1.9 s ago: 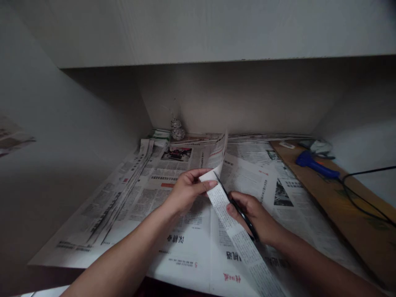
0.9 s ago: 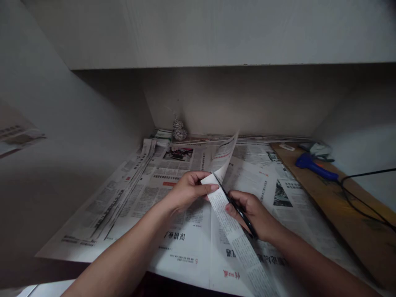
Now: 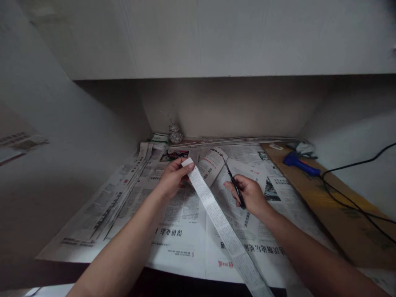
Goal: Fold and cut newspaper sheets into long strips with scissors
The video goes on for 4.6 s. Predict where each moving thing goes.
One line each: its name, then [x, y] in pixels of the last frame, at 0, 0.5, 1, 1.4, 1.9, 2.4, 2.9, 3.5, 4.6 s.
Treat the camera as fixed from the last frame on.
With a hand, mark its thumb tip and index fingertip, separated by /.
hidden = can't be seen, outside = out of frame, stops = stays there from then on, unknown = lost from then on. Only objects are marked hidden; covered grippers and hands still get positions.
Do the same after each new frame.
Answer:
black scissors: [234, 182] [238, 175] [230, 187] [229, 187] [226, 187] [226, 188] [227, 188] [221, 201] [226, 196]
long folded newspaper strip: [224, 229] [230, 237] [228, 209] [219, 201] [208, 188] [205, 177] [199, 172] [184, 164] [193, 167]
left hand: [197, 165]/[190, 168] [196, 164]/[191, 163] [188, 157]/[182, 160] [183, 153]/[187, 157] [194, 160]/[199, 165] [217, 185]/[217, 186] [210, 177]/[214, 181] [186, 162]/[192, 160] [212, 179]/[206, 175]
right hand: [223, 182]/[234, 191] [232, 179]/[245, 185] [222, 199]/[227, 195] [218, 202]/[224, 194] [220, 195]/[225, 197] [213, 201]/[223, 194] [213, 194]/[222, 192] [220, 206]/[219, 214] [233, 187]/[217, 211]

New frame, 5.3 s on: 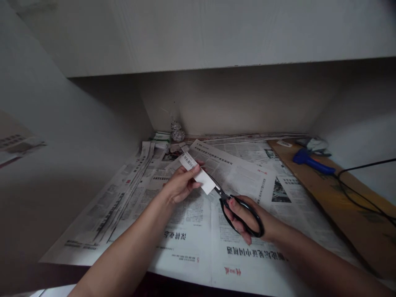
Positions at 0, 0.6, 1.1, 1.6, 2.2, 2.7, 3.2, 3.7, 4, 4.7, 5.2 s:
black scissors: [228, 201] [233, 201] [229, 201] [236, 206] [233, 201] [235, 199] [236, 200] stops
long folded newspaper strip: [194, 167] [199, 171] [199, 175] [202, 170] [200, 168] [203, 170] [207, 175] [206, 175] [205, 179] [215, 184] [216, 188]
left hand: [202, 167]/[202, 164] [213, 179]/[208, 171] [201, 168]/[200, 162] [207, 175]/[203, 165] [207, 172]/[200, 165] [211, 177]/[206, 168] [216, 182]/[212, 173] [213, 179]/[208, 171] [203, 169]/[202, 161] [218, 183]/[213, 170] [212, 178]/[209, 167]
right hand: [227, 198]/[231, 219] [235, 191]/[223, 219] [228, 194]/[231, 220] [232, 196]/[221, 220] [234, 189]/[222, 217] [231, 192]/[228, 219] [237, 190]/[229, 220] [228, 197]/[234, 218] [228, 195]/[235, 221] [236, 189]/[222, 216] [229, 193]/[234, 222]

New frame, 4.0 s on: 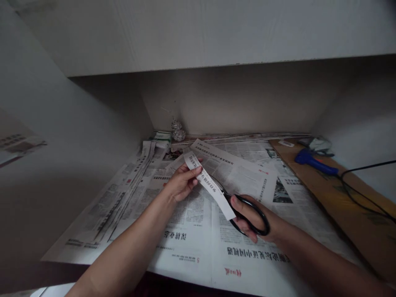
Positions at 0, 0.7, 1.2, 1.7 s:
long folded newspaper strip: [205, 179] [215, 184] stops
left hand: [204, 169]/[202, 161] [218, 183]/[214, 170] [212, 178]/[210, 167] [213, 179]/[209, 166]
right hand: [229, 195]/[236, 221] [237, 189]/[223, 216] [230, 194]/[235, 222] [234, 193]/[228, 222]

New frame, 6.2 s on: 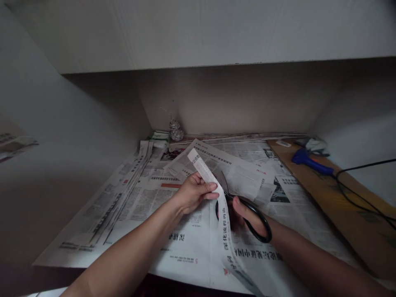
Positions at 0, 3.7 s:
long folded newspaper strip: [224, 219] [229, 238]

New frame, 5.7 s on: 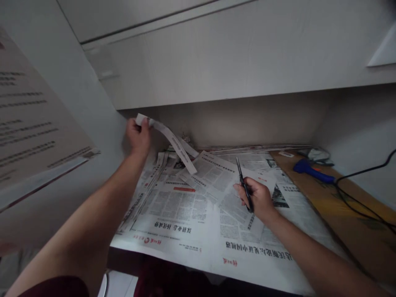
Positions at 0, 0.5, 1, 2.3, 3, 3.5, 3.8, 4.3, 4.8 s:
black scissors: [244, 186] [238, 191] [235, 191] [237, 189] [242, 183] [243, 183] [242, 183] [243, 183] [271, 179]
long folded newspaper strip: [172, 139] [144, 179] hidden [146, 189] [144, 183] stops
loose newspaper sheet: [224, 181] [224, 181] [224, 181] [224, 181] [224, 181] [224, 181] [224, 181] [225, 181] [219, 212]
left hand: [146, 121]/[145, 123] [137, 186]/[133, 186] unknown
right hand: [234, 185]/[244, 193] [226, 191]/[240, 199] [225, 193]/[240, 199] [228, 190]/[241, 197] [233, 184]/[247, 191] [235, 183]/[246, 190] [235, 184]/[247, 191] [236, 183]/[247, 191] [268, 182]/[275, 184]

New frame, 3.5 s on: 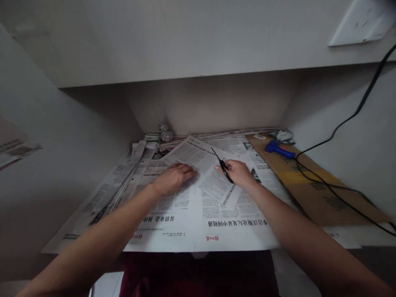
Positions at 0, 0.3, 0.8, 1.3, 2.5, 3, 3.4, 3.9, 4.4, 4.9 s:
black scissors: [223, 166] [222, 166] [222, 166] [247, 160] [243, 168] stops
loose newspaper sheet: [207, 165] [207, 165] [205, 167] [200, 196] [191, 198] [195, 193] stops
left hand: [185, 178]/[196, 174] [186, 176]/[193, 172] [190, 171]/[196, 169] [187, 216]/[196, 208] [186, 226]/[194, 216] [154, 208]/[151, 211] [156, 206]/[152, 207] [156, 206]/[153, 207] [156, 206]/[152, 205] [156, 204]/[149, 199]
right hand: [216, 167]/[226, 172] [215, 168]/[226, 173] [216, 167]/[227, 173] [245, 163]/[250, 164] [202, 238]/[200, 230] [238, 219]/[252, 235] [242, 228]/[244, 235] [221, 228]/[230, 235] [225, 221]/[235, 229] [224, 221]/[236, 230]

